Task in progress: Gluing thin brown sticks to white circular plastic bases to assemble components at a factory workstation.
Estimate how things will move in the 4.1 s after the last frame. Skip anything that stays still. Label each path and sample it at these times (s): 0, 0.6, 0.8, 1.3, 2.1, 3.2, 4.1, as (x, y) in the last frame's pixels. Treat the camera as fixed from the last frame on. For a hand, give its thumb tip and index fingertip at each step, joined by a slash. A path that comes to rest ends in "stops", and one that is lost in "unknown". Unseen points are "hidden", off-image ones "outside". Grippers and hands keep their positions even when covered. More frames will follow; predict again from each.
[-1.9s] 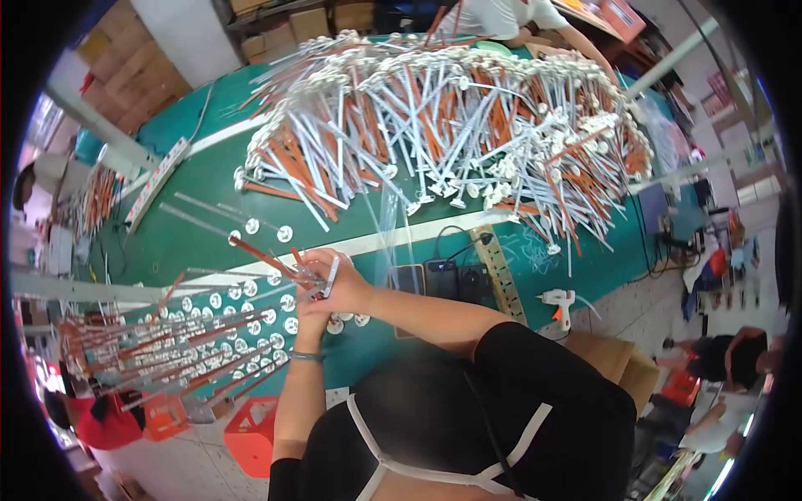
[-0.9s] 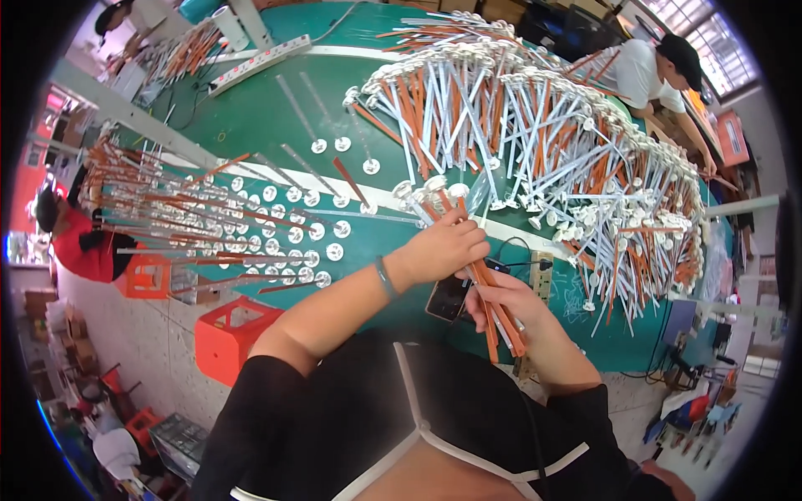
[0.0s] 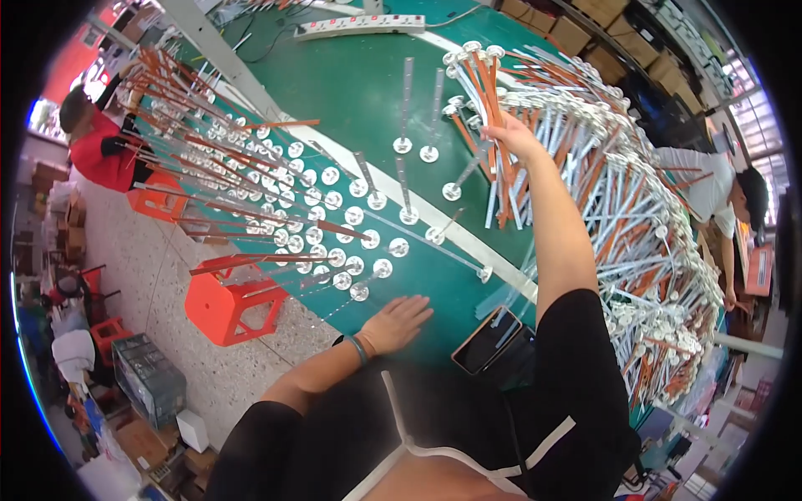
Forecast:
bundle of brown and white sticks with round bases: (491, 125) (473, 122) (467, 121) (467, 121) hidden hidden hidden
bunch of three sticks with white bases: (435, 119) (435, 119) (435, 119) (435, 119) (411, 126) hidden hidden
brown stick with white round base: (426, 242) (426, 242) (426, 242) (426, 242) (426, 242) (426, 242) (496, 255)
right hand: (481, 128)/(478, 120) (474, 126)/(495, 115) (494, 135)/(496, 128) (478, 192)/(500, 155) (378, 115)/(399, 124) (493, 211)/(493, 206) (447, 260)/(450, 257)

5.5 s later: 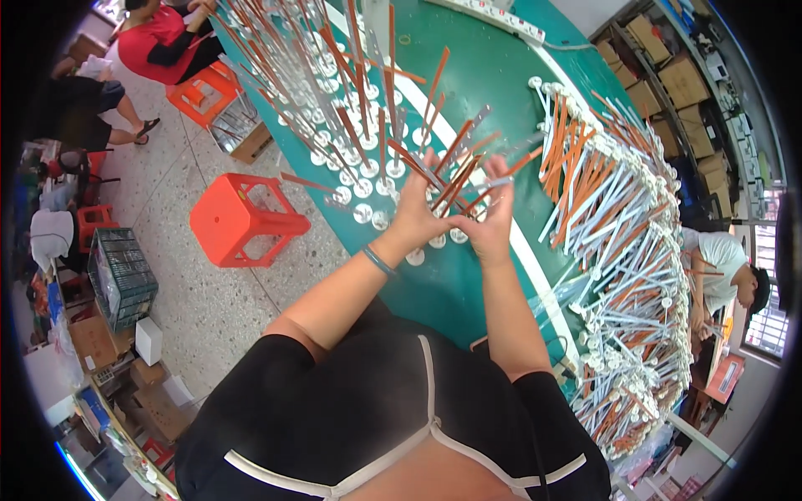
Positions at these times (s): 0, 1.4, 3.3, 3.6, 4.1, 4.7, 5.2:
bundle of brown and white sticks with round bases: (451, 194) (525, 222) hidden hidden hidden hidden hidden
brown stick with white round base: hidden (450, 170) (450, 170) (469, 188) (467, 194) (419, 232) (428, 227)
brown stick with white round base: hidden (470, 112) (459, 122) (470, 129) (553, 214) (494, 217) (459, 217)
left hand: (466, 223)/(428, 151) (472, 265)/(490, 235) (425, 215)/(433, 195) (427, 207)/(425, 206) (448, 252)/(453, 246) (418, 248)/(421, 242) (417, 248)/(417, 235)
right hand: (444, 220)/(498, 159) (539, 202)/(533, 208) (460, 152)/(471, 147) (482, 168)/(488, 163) (490, 261)/(493, 251) (455, 242)/(457, 237) (445, 241)/(449, 237)

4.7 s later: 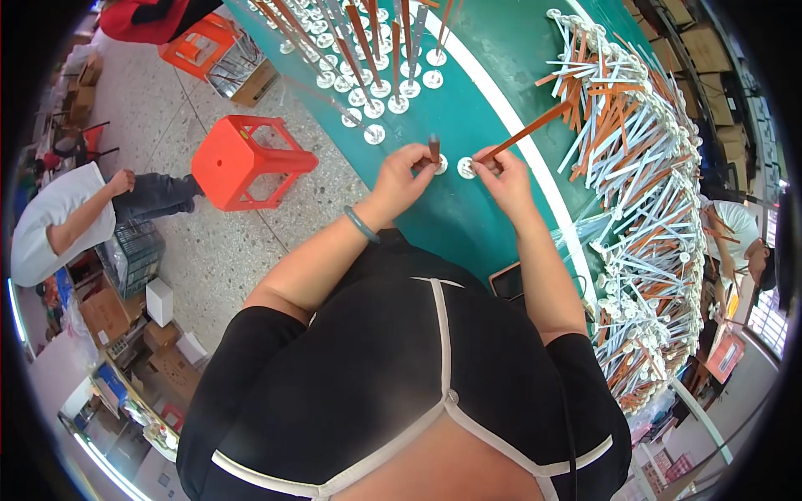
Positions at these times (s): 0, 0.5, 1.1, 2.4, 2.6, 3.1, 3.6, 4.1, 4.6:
brown stick with white round base: (516, 135) (478, 138) (489, 154) hidden hidden hidden hidden hidden hidden
large bundle of brown and white sticks with round bases: hidden hidden hidden (388, 50) (379, 48) (365, 32) (391, 40) (393, 28) (406, 35)
left hand: (435, 168)/(437, 161) (432, 171)/(432, 157) (434, 162)/(430, 157) (400, 158)/(307, 93) (396, 108)/(296, 64) (397, 69)/(320, 1) (415, 52)/(399, 8) (413, 37)/(409, 3) (437, 53)/outside
right hand: (473, 164)/(476, 158) (462, 165)/(466, 160) (461, 162)/(463, 158) (471, 22)/(469, 11) (448, 12)/(444, 2) (393, 17)/(389, 9) (410, 53)/(398, 38) (430, 139)/(451, 65) (417, 36)/(395, 30)

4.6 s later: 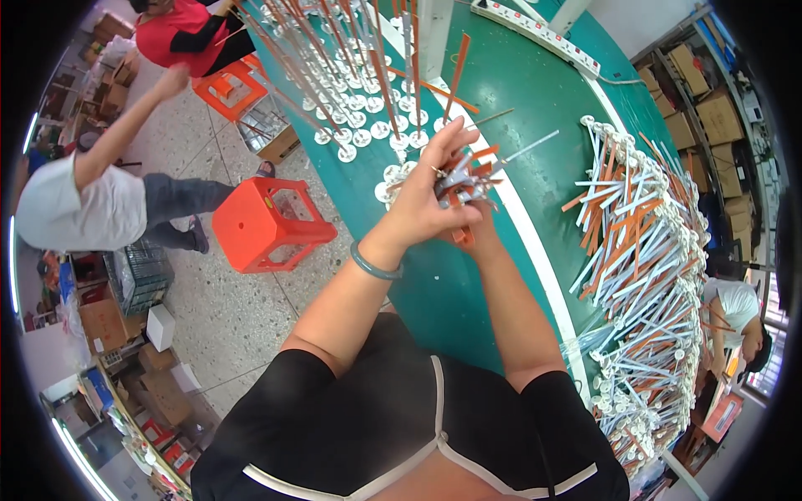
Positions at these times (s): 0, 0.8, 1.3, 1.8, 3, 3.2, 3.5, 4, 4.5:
large bundle of brown and white sticks with round bases: (451, 185) (455, 201) (477, 217) (582, 211) (567, 116) (570, 137) (569, 150) (560, 151) (560, 151)
pair of sticks with white round bases: hidden hidden (399, 95) (365, 134) (448, 208) (468, 201) (461, 202) (415, 168) (456, 207)
brown stick with white round base: (520, 153) (520, 153) (520, 153) (520, 153) (520, 153) (520, 153) (520, 153) (499, 172) (515, 203)
left hand: (479, 211)/(459, 121) (422, 123)/(362, 108) (417, 105)/(415, 108) (410, 145)/(419, 140) (449, 207)/(468, 195) (466, 196)/(486, 189) (462, 194)/(482, 182) (428, 177)/(434, 163) (458, 211)/(463, 196)
right hand: (459, 174)/(436, 156) (430, 220)/(446, 187) (449, 229)/(473, 204) (599, 189)/(619, 184) (551, 126)/(549, 123) (562, 154)/(557, 150) (579, 183)/(558, 168) (499, 174)/(496, 170) (519, 210)/(530, 210)

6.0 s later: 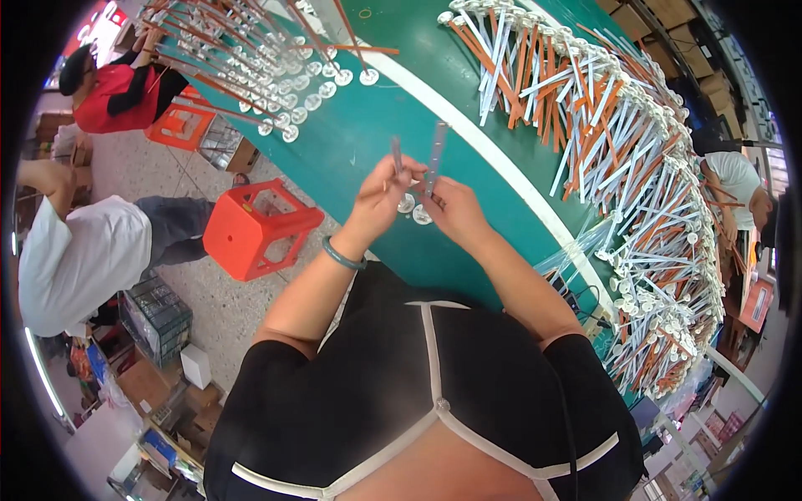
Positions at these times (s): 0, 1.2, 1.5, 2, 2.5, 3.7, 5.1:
white hot glue gun: hidden hidden hidden (567, 401) (567, 401) (496, 228) (447, 203)
red plastic stool: (258, 229) (258, 229) (258, 229) (258, 229) (258, 229) (258, 229) (229, 224)
left hand: (408, 177)/(413, 168) (393, 200)/(394, 184) (376, 195)/(378, 185) (390, 185)/(396, 180) (449, 264)/(456, 258) (334, 210)/(338, 201) (255, 202)/(256, 198)
right hand: (420, 200)/(420, 193) (549, 68)/(535, 58) (556, 100)/(545, 67) (638, 359)/(646, 351) (517, 357)/(515, 360) (475, 247)/(492, 245) (361, 174)/(376, 148)

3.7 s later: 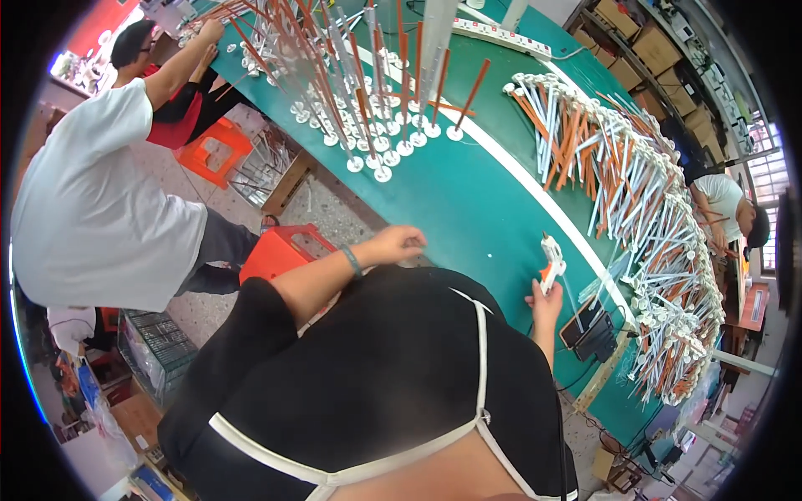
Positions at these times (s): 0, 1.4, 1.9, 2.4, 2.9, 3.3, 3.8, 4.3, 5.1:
white hot glue gun: (553, 262) (522, 241) stops
red plastic stool: (282, 254) (264, 258) (287, 273) (325, 260) (296, 236) hidden hidden hidden hidden
brown stick with white round base: hidden (387, 153) (387, 153) (387, 153) (387, 153) (387, 153) (387, 153) (387, 153) (348, 120)
left hand: (419, 250)/(421, 242) (301, 243)/(300, 240) (270, 278)/(246, 274) (351, 245)/(348, 236) (293, 168)/(279, 152) (310, 172)/(310, 171) (352, 168)/(349, 152) (358, 172)/(355, 156) (355, 171)/(355, 156)
right hand: (533, 280)/(544, 278) (436, 218)/(450, 196) (454, 215)/(465, 189) (456, 216)/(468, 192) (454, 215)/(464, 193) (442, 201)/(454, 184) (407, 194)/(414, 182) (402, 186)/(409, 173) (391, 180)/(395, 173)

